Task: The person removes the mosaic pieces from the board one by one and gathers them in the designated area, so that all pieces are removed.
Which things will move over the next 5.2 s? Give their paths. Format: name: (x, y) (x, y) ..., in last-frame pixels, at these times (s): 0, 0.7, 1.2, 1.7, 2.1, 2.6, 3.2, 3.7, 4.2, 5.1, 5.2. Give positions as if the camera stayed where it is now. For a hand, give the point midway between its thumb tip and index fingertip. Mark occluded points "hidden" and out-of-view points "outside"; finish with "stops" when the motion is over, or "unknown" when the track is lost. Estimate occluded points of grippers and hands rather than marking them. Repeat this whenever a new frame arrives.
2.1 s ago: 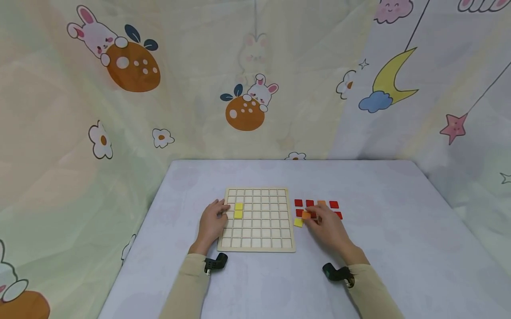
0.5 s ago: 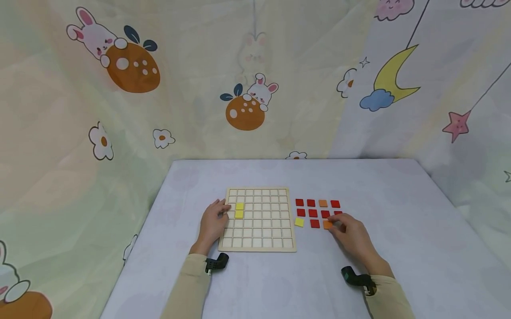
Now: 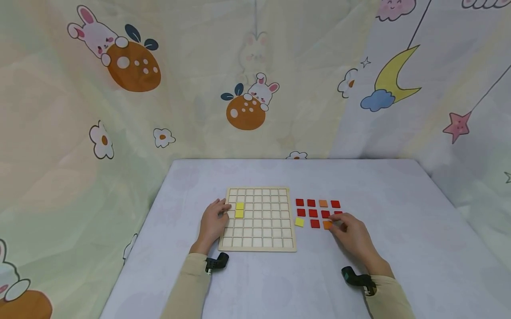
yellow square mosaic tile: (240, 214) (240, 214) (240, 214) (240, 214) (240, 214) (240, 214) (240, 214) (239, 214) (239, 213) (267, 213) (270, 213)
right hand: (333, 224) (308, 221) (275, 222) (255, 220) (248, 217) (245, 213) (240, 216) (240, 214) (240, 215) (267, 214) (270, 214)

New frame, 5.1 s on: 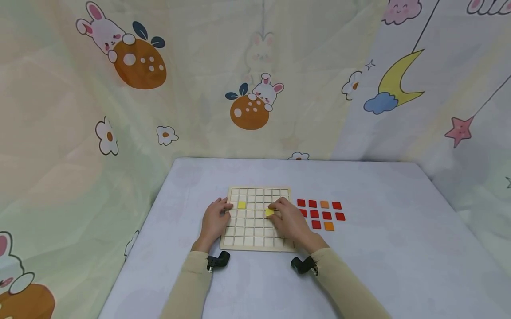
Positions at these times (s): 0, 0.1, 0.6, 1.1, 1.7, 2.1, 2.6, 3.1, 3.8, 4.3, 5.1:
yellow square mosaic tile: (269, 213) (272, 213) (286, 216) (304, 218) (321, 219) (331, 222) (340, 223) stops
right hand: (270, 214) (272, 214) (287, 219) (305, 220) (323, 221) (334, 223) (343, 225) (345, 227) (343, 221) (326, 220) (289, 215)

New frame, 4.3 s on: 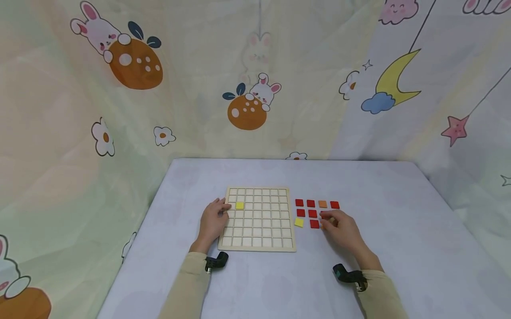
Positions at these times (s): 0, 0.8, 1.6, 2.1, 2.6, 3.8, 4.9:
yellow square mosaic tile: (240, 206) (240, 206) (240, 206) (240, 206) (240, 205) (239, 205) (256, 210)
right hand: (324, 220) (287, 215) (253, 215) (250, 208) (242, 207) (240, 206) (257, 211)

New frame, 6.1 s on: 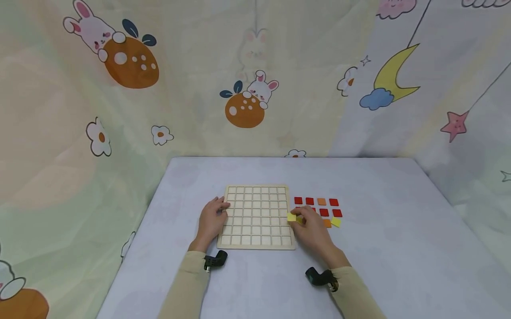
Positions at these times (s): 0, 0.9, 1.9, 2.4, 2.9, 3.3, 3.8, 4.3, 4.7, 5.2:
yellow square mosaic tile: (291, 217) (303, 227) (303, 233) stops
right hand: (292, 220) (304, 231) (304, 233) (306, 223) (303, 224) (308, 223) (330, 222) (342, 225) (345, 226) (349, 223)

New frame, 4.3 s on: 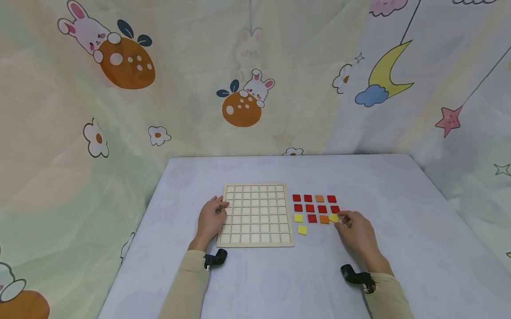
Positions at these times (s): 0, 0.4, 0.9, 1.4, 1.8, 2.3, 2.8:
left hand: (227, 207) (227, 207) (227, 207) (226, 202) (224, 180) (237, 158) unknown
right hand: (340, 221) (343, 222) (347, 218) (345, 212) (334, 192) (324, 169) (319, 157)

